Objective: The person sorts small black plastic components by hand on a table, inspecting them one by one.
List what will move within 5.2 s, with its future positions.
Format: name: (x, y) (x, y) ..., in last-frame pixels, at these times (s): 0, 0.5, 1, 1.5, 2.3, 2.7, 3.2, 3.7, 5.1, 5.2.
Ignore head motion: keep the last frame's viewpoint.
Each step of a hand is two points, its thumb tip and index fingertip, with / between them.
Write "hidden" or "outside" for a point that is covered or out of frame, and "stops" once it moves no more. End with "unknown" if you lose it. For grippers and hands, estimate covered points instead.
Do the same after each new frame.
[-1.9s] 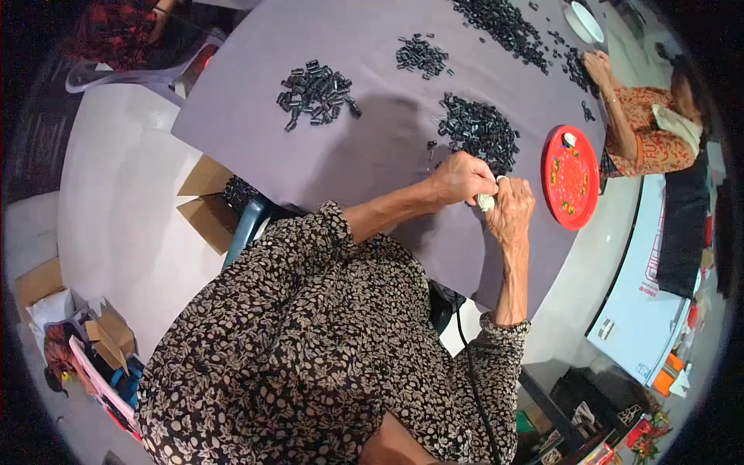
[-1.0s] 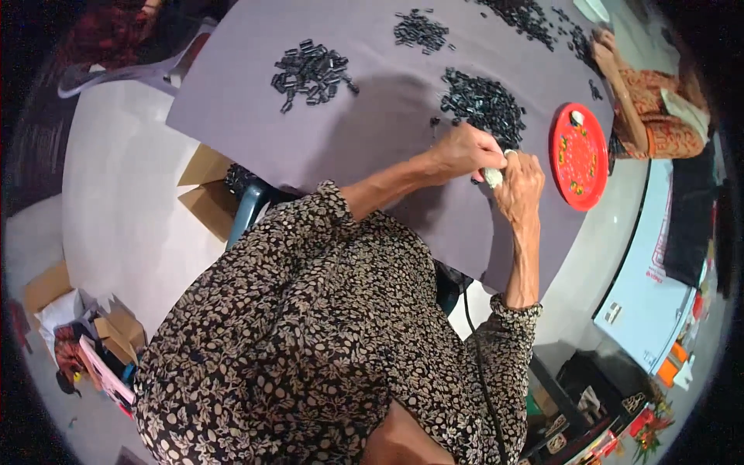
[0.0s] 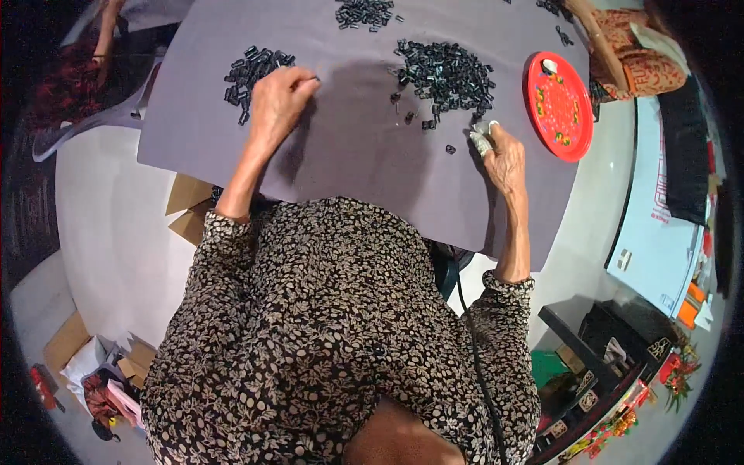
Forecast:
left hand: (314, 81)/(311, 76) (297, 79)/(292, 69) (376, 108)/(374, 99) (413, 129)/(412, 130) (403, 111)/(401, 103) (456, 127)/(453, 123) (403, 98)/(401, 94) (391, 108)/(387, 104) (393, 93)/(392, 87) (392, 93)/(391, 87)
right hand: (489, 140)/(492, 139) (450, 123)/(444, 114) (432, 115)/(435, 114) (439, 140)/(434, 124) (469, 132)/(464, 132) (466, 134)/(462, 126) (474, 137)/(471, 135) stops

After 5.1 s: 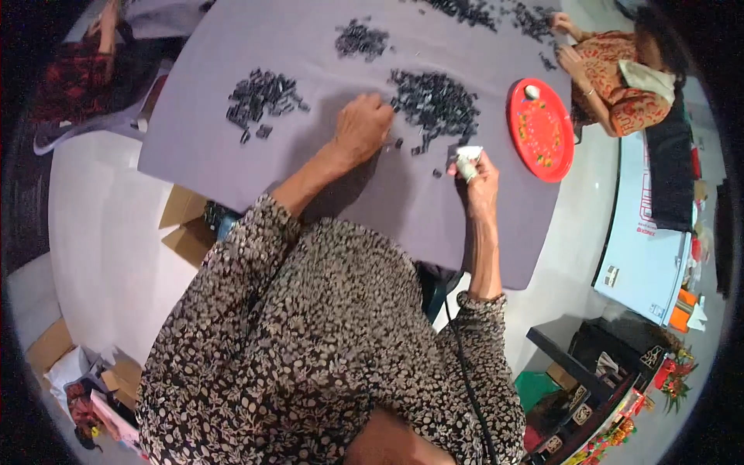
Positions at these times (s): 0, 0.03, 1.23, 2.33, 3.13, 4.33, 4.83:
small black plastic component with metal pin: hidden hidden (485, 98) (433, 54) (458, 83) (508, 99) (504, 100)
small black plastic housing: (437, 173) (437, 173) (437, 173) (437, 173) hidden (512, 103) (511, 101)
left hand: (387, 121)/(386, 115) (386, 121)/(385, 115) (476, 103)/(482, 95) (428, 59)/(431, 58) (453, 87)/(455, 84) (496, 104)/(498, 99) (492, 106)/(495, 101)
right hand: (462, 158)/(457, 157) (461, 158)/(457, 157) (502, 110)/(501, 98) (464, 145)/(460, 139) (442, 173)/(448, 167) (519, 113)/(527, 89) (507, 115)/(523, 91)

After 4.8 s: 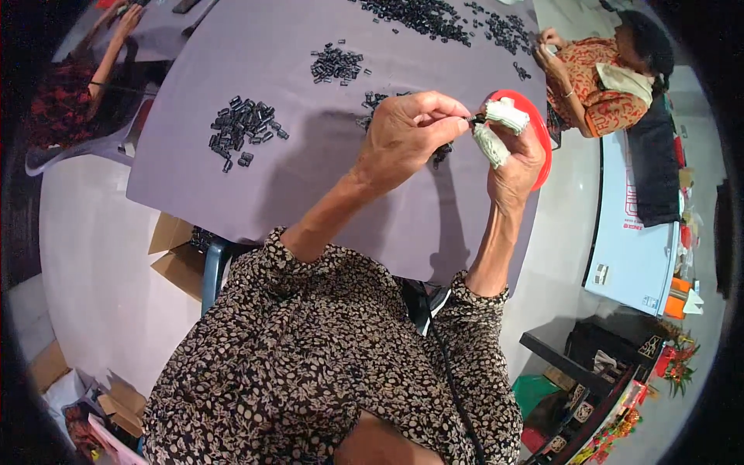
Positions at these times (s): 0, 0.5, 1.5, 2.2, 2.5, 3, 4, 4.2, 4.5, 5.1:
small black plastic housing: (479, 119) (474, 122) (457, 117) hidden hidden hidden hidden hidden hidden hidden
left hand: (461, 125)/(464, 119) (459, 127)/(461, 122) (453, 121)/(453, 121) (447, 126)/(446, 135) (447, 131)/(445, 136) (441, 134)/(438, 136) (315, 107)/(312, 105) (272, 110)/(266, 104) (281, 118)/(277, 110) (362, 164)/(362, 155)
right hand: (478, 132)/(492, 106) (483, 131)/(488, 108) (469, 132)/(474, 105) (449, 143)/(453, 123) (457, 146)/(457, 131) (438, 142)/(450, 136) (449, 160)/(455, 146) (436, 168)/(434, 160) (421, 170)/(415, 163) (390, 167)/(392, 163)

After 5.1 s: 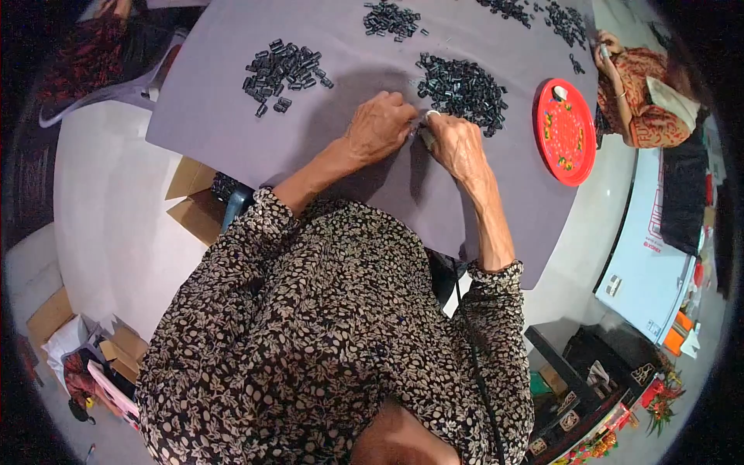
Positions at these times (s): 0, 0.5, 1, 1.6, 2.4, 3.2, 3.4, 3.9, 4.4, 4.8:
small black plastic component with metal pin: hidden hidden hidden hidden (387, 99) (505, 97) (514, 105) (511, 106) stops
left hand: (408, 126)/(409, 117) (431, 118)/(437, 109) (403, 92)/(406, 91) (392, 105)/(393, 97) (376, 99)/(380, 90) (499, 99)/(503, 92) (510, 108)/(515, 99) (504, 111)/(513, 103) stops
right hand: (436, 134)/(439, 130) (448, 120)/(442, 122) (436, 131)/(428, 118) (434, 134)/(433, 130) (452, 134)/(450, 125) (521, 113)/(527, 87) (530, 119)/(539, 89) (528, 121)/(536, 87) (528, 124)/(530, 90) (526, 124)/(525, 89)

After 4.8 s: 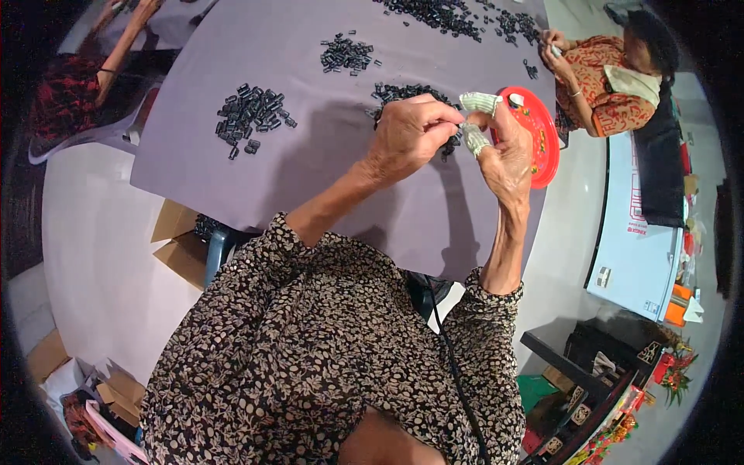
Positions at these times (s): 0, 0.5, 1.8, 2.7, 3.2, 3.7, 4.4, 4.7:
small black plastic component with metal pin: (458, 127) (450, 111) (430, 94) (468, 109) (470, 114) (470, 116) hidden hidden
small black plastic housing: hidden hidden hidden (484, 120) (483, 118) (487, 115) (470, 111) (474, 113)
left hand: (448, 127)/(456, 119) (448, 116)/(451, 108) (425, 99)/(426, 93) (463, 114)/(466, 107) (465, 120)/(471, 114) stops
right hand: (476, 136)/(470, 103) (476, 120)/(475, 101) (413, 151)/(417, 148) (492, 122)/(486, 107) (489, 127)/(494, 104) (495, 122)/(497, 102) (486, 122)/(481, 103) (494, 124)/(488, 105)

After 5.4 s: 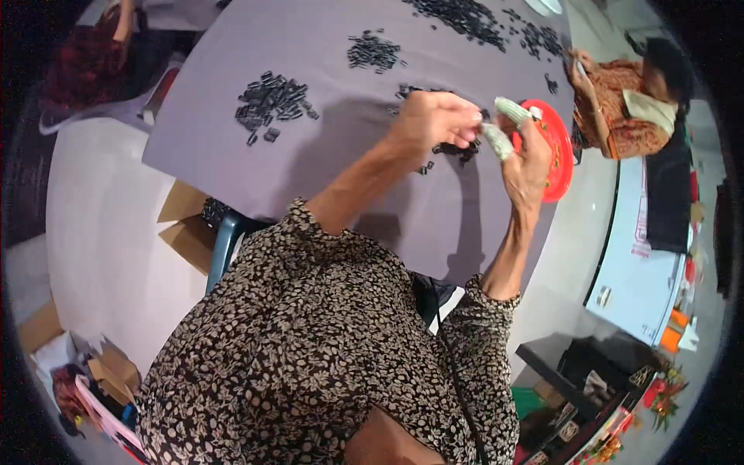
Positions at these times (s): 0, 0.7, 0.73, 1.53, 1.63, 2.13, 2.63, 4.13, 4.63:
left hand: (477, 117)/(478, 117) (477, 124)/(479, 132) (478, 128)/(479, 135) (479, 146)/(474, 145) (479, 146)/(474, 145) (465, 156)/(459, 158) (441, 161)/(438, 165) (413, 145)/(418, 140) (422, 147)/(425, 143)
right hand: (493, 130)/(502, 108) (485, 148)/(487, 129) (485, 149)/(486, 130) (478, 155)/(488, 150) (477, 155)/(487, 147) (446, 163)/(467, 162) (438, 174)/(454, 172) (439, 153)/(440, 149) (451, 162)/(450, 157)

